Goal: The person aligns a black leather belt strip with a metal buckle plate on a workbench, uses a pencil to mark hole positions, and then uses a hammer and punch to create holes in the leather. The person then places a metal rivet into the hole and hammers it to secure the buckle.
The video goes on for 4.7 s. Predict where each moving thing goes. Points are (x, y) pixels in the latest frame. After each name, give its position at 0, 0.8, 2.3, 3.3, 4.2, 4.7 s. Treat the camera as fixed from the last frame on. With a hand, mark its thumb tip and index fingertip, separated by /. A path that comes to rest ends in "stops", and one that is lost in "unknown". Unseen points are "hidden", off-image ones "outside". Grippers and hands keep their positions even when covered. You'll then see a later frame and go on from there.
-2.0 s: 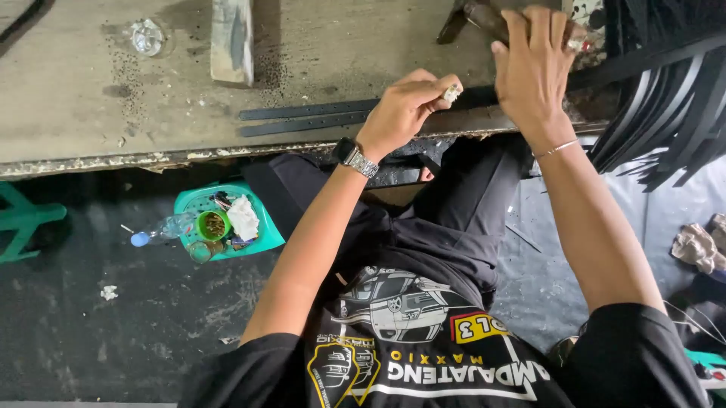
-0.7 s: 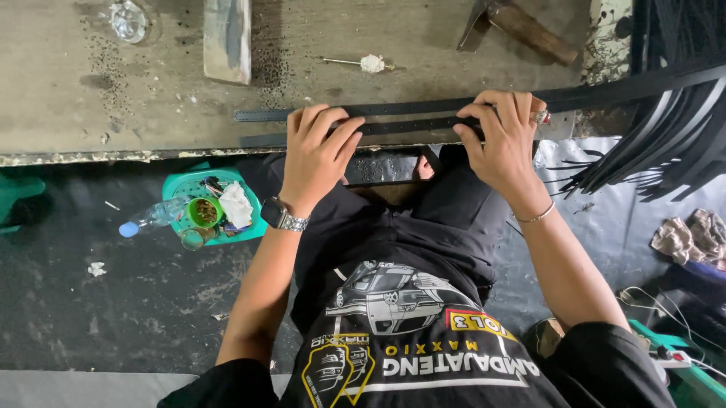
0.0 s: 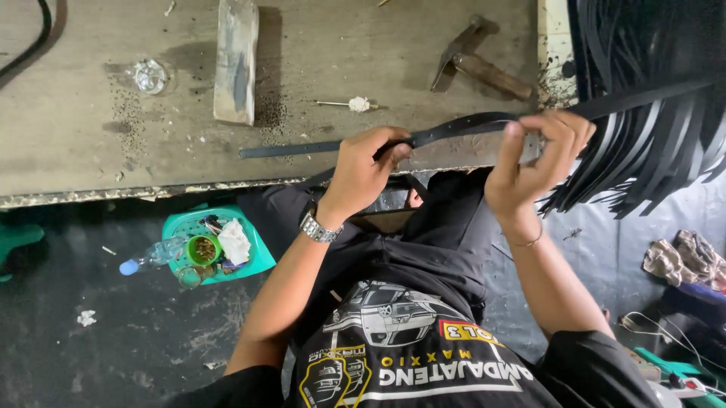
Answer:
black leather strip: (465, 122) (407, 77) hidden hidden hidden hidden
black leather strip: (454, 133) (454, 133) (454, 133) (423, 130) (414, 119) (418, 115)
left hand: (409, 141)/(414, 135) (329, 44)/(434, 52) unknown
right hand: (513, 123)/(523, 120) (425, 119)/(427, 163) outside (436, 129)/(438, 125) (431, 113)/(427, 114) (343, 216)/(340, 190)

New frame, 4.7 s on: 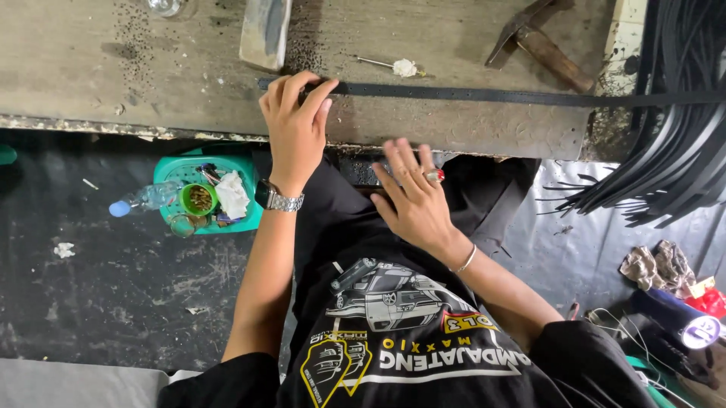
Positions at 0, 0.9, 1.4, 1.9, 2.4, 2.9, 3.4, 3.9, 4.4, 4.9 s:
black leather strip: (471, 94) (496, 102) (514, 108) (480, 106) (475, 100) stops
black leather strip: hidden hidden hidden hidden hidden (640, 172) (654, 163) (636, 155) (580, 148) (550, 132)
left hand: (326, 94)/(336, 83) (330, 94)/(336, 86) (398, 112)/(406, 100) (433, 114)/(444, 103) (491, 137)/(504, 136) (621, 167)/(637, 170) (638, 179)/(635, 183) (577, 188)/(573, 187) (474, 159)/(477, 158) (352, 122)/(364, 123)
right hand: (370, 192)/(372, 163) (443, 123)/(446, 103) (476, 127)/(481, 108) (636, 159)/(665, 157) (638, 162)/(649, 160) (610, 168)/(637, 168) (631, 164)/(634, 159) (630, 134)/(607, 161) (659, 118)/(647, 144) (642, 114)/(629, 162)

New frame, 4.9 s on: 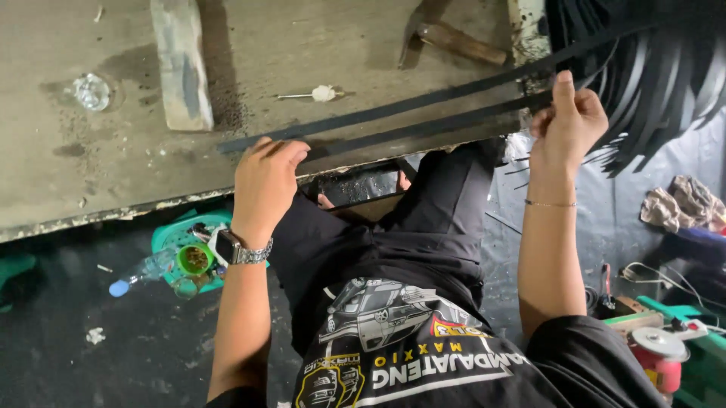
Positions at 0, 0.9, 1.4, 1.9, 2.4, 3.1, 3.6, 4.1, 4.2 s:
black leather strip: (431, 99) (431, 99) (431, 99) (412, 107) (401, 106) (396, 105) (397, 105) (406, 117) (406, 123)
black leather strip: (476, 114) (345, 135) (341, 135) (342, 133) (344, 132) (326, 121) (326, 121) (343, 131) (343, 133)
left hand: (294, 155)/(306, 152) (321, 172)/(317, 152) (323, 167)/(302, 137) (324, 167)/(304, 136) (323, 175)/(315, 150) (235, 183)/(235, 161) (328, 190)/(337, 172) (328, 168)/(323, 138) (329, 169)/(324, 139)
right hand: (567, 71)/(569, 120) (365, 133)/(361, 129) (368, 129)/(361, 126) (366, 129)/(360, 123) (364, 109)/(367, 107) (353, 115)/(358, 102) (354, 119)/(363, 103) (374, 122)/(377, 122) (377, 125)/(379, 127)

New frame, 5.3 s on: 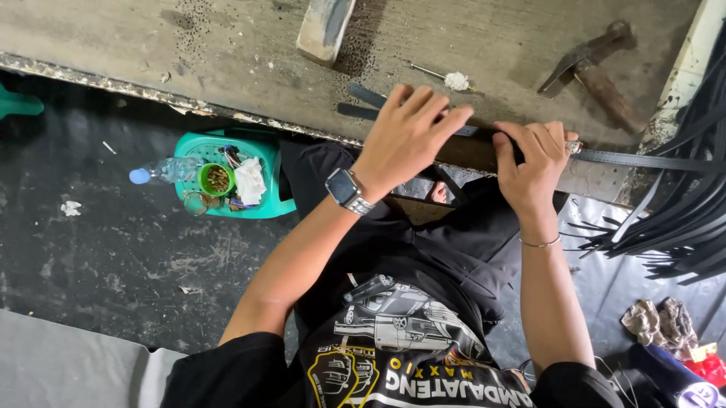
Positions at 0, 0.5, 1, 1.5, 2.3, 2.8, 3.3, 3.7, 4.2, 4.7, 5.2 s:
black leather strip: (488, 133) (481, 136) (476, 134) (476, 135) (470, 128) (468, 128) stops
left hand: (443, 110)/(464, 119) (434, 128)/(435, 121) (435, 125)/(434, 123) (434, 128)/(431, 123) (417, 120)/(412, 111) (411, 117)/(404, 112) stops
right hand: (495, 131)/(495, 123) (492, 131)/(493, 130) (481, 135)/(487, 130) (481, 136)/(487, 130) (472, 128)/(481, 124) (469, 128)/(477, 124) stops

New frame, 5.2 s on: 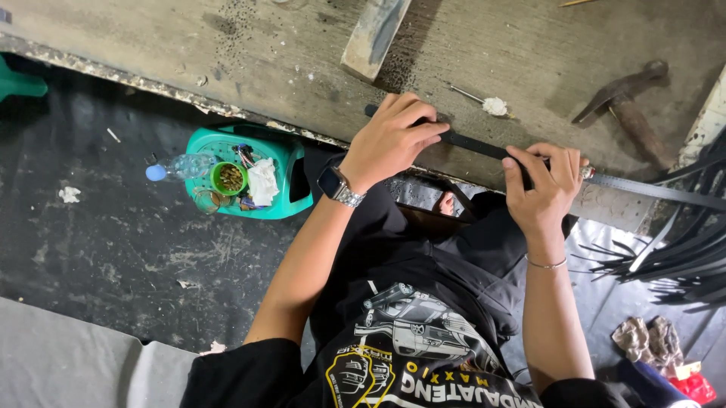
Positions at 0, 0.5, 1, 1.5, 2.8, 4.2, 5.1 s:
black leather strip: (499, 153) (506, 152) (519, 156) (552, 160) (558, 165) (532, 155) (543, 157)
thin yellow paintbrush: (581, 2) hidden hidden hidden (487, 59) (479, 139) (521, 136)
left hand: (445, 136)/(440, 133) (433, 133)/(434, 126) (430, 130)/(434, 125) (443, 129)/(440, 121) (437, 131)/(435, 125) (440, 134)/(441, 124) (445, 129)/(448, 124)
right hand: (506, 153)/(510, 150) (511, 154)/(515, 147) (540, 136)/(541, 130) (571, 11)/(584, 14) (484, 119)/(499, 97) (452, 132)/(451, 131) (473, 134)/(474, 136)

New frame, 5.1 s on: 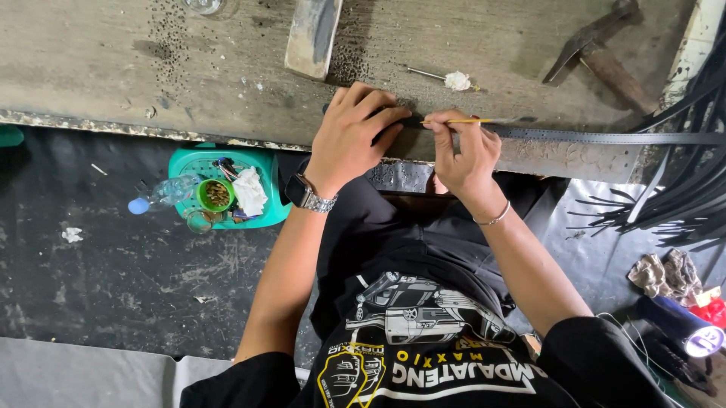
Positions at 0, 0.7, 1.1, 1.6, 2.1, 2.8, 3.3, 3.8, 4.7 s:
black leather strip: (508, 133) (525, 137) (523, 135) (535, 137) (537, 139) (533, 135) (515, 131) (484, 127) (477, 129)
thin yellow paintbrush: (476, 120) (509, 113) (501, 117) (529, 111) (522, 122) (496, 132) (482, 133) (469, 134) (476, 138)
left hand: (404, 119)/(406, 114) (406, 121)/(408, 116) (406, 120)/(410, 116) (404, 121)/(406, 118) (406, 120)/(409, 118) (407, 118)/(410, 116) (407, 118)/(410, 118) (407, 119)/(411, 115) (453, 128)/(459, 123)
right hand: (434, 119)/(435, 121) (461, 118)/(460, 120) (455, 121)/(455, 124) (476, 121)/(470, 123) (473, 123)/(474, 123) (465, 125)/(465, 127) (547, 121)/(525, 131) (491, 130)/(490, 130) (492, 133)/(489, 133)

